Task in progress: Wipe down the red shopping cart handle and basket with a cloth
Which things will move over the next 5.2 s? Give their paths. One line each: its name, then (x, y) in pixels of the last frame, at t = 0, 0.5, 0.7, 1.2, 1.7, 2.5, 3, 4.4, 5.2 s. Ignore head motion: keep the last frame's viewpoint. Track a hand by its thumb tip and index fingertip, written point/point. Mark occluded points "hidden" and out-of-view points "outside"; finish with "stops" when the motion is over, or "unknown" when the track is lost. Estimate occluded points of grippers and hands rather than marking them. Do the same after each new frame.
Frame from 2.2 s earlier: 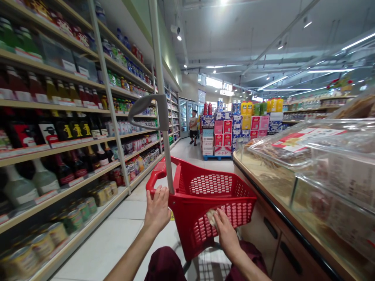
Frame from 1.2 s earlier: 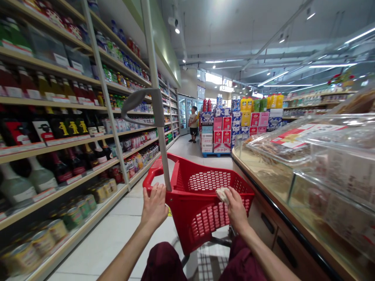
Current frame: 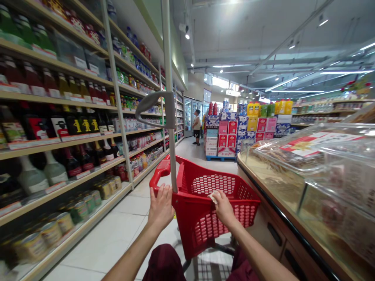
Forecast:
red shopping cart: (206, 201) (206, 200) (205, 200) (204, 199) (195, 192) (188, 186) (197, 191) (191, 192) (191, 191)
small off-white cloth: (214, 197) (203, 196) (183, 193) (197, 195) (182, 194) (194, 193) (219, 184) (195, 183) (198, 182)
left hand: (170, 204)/(173, 187) (170, 205)/(173, 187) (169, 205)/(172, 187) (168, 204)/(172, 189) (175, 204)/(180, 194) (190, 201)/(189, 201) (193, 189)/(190, 179) (189, 184)/(192, 176) (195, 188)/(197, 179)
right hand: (213, 201)/(206, 196) (205, 201)/(198, 193) (191, 200)/(183, 189) (199, 198)/(193, 193) (189, 200)/(179, 188) (202, 202)/(191, 194) (227, 192)/(219, 189) (200, 185)/(200, 174) (213, 185)/(210, 176)

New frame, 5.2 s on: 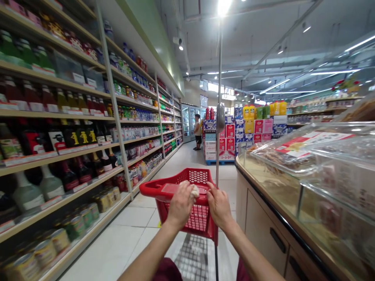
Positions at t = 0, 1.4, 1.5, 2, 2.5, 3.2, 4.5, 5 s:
red shopping cart: (187, 200) (195, 200) (195, 201) (197, 199) (208, 201) (202, 202) (207, 199) (209, 200)
small off-white cloth: (195, 190) (177, 190) (184, 192) (184, 188) (197, 189) (197, 188) (237, 197) (252, 201)
left hand: (191, 196)/(193, 187) (176, 196)/(179, 187) (180, 198)/(183, 189) (181, 195)/(185, 187) (192, 192)/(197, 186) (193, 189)/(198, 184) (235, 200)/(237, 194) (248, 206)/(251, 199)
right hand: (209, 192)/(206, 183) (217, 194)/(213, 189) (218, 194)/(214, 190) (220, 194)/(215, 188) (238, 196)/(234, 190) (234, 196)/(230, 191) (243, 195)/(235, 190) (258, 198)/(251, 194)

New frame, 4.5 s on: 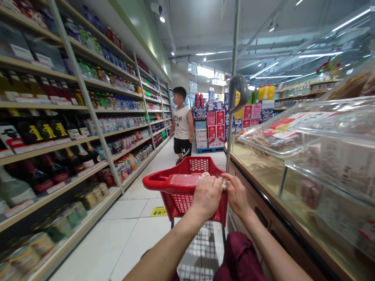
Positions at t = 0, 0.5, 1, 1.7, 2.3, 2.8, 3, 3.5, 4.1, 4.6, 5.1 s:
small off-white cloth: (223, 184) (237, 187) (214, 186) (237, 182) (231, 175) (234, 181) (230, 184) (223, 182) (231, 175) (212, 179) (225, 175)
left hand: (221, 187)/(223, 180) (234, 192)/(237, 185) (216, 200)/(209, 176) (213, 199)/(205, 179) (208, 198)/(201, 180) (210, 198)/(202, 180) (211, 199)/(203, 180) (210, 197)/(203, 180) (209, 194)/(202, 177) (194, 188)/(188, 177) (203, 191)/(198, 178)
right hand: (228, 182)/(221, 177) (244, 184)/(237, 180) (219, 195)/(216, 181) (242, 184)/(238, 181) (240, 175)/(236, 173) (240, 183)/(235, 180) (240, 186)/(233, 181) (234, 190)/(227, 182) (240, 180)/(234, 173) (223, 187)/(215, 177) (228, 183)/(222, 174)

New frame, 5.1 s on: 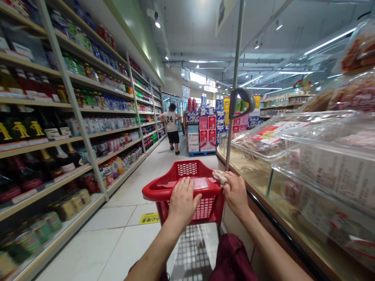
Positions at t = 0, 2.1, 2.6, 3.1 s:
small off-white cloth: (220, 177) (209, 180) (209, 180) (205, 177)
right hand: (222, 185)/(217, 177) (214, 188)/(210, 182) (215, 187)/(210, 182) (214, 188)/(207, 181)

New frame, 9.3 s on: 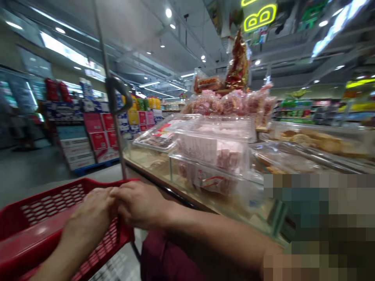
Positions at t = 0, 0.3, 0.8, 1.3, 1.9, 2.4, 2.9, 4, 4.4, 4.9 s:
red shopping cart: (59, 226) (38, 247) (51, 245) (61, 241) (60, 238) (67, 235) (45, 243) (46, 252) (52, 248) (48, 246)
small off-white cloth: hidden outside outside outside outside (20, 248) (24, 230) (110, 190) (110, 190) (123, 184)
right hand: (120, 207)/(111, 202) (90, 201)/(97, 212) (97, 198)/(105, 208) (107, 192)/(114, 202) (112, 188)/(116, 197) (112, 189)/(118, 198) (52, 232)/(38, 216) (112, 202)/(90, 202) (115, 201)/(91, 203) (121, 197)/(100, 198)

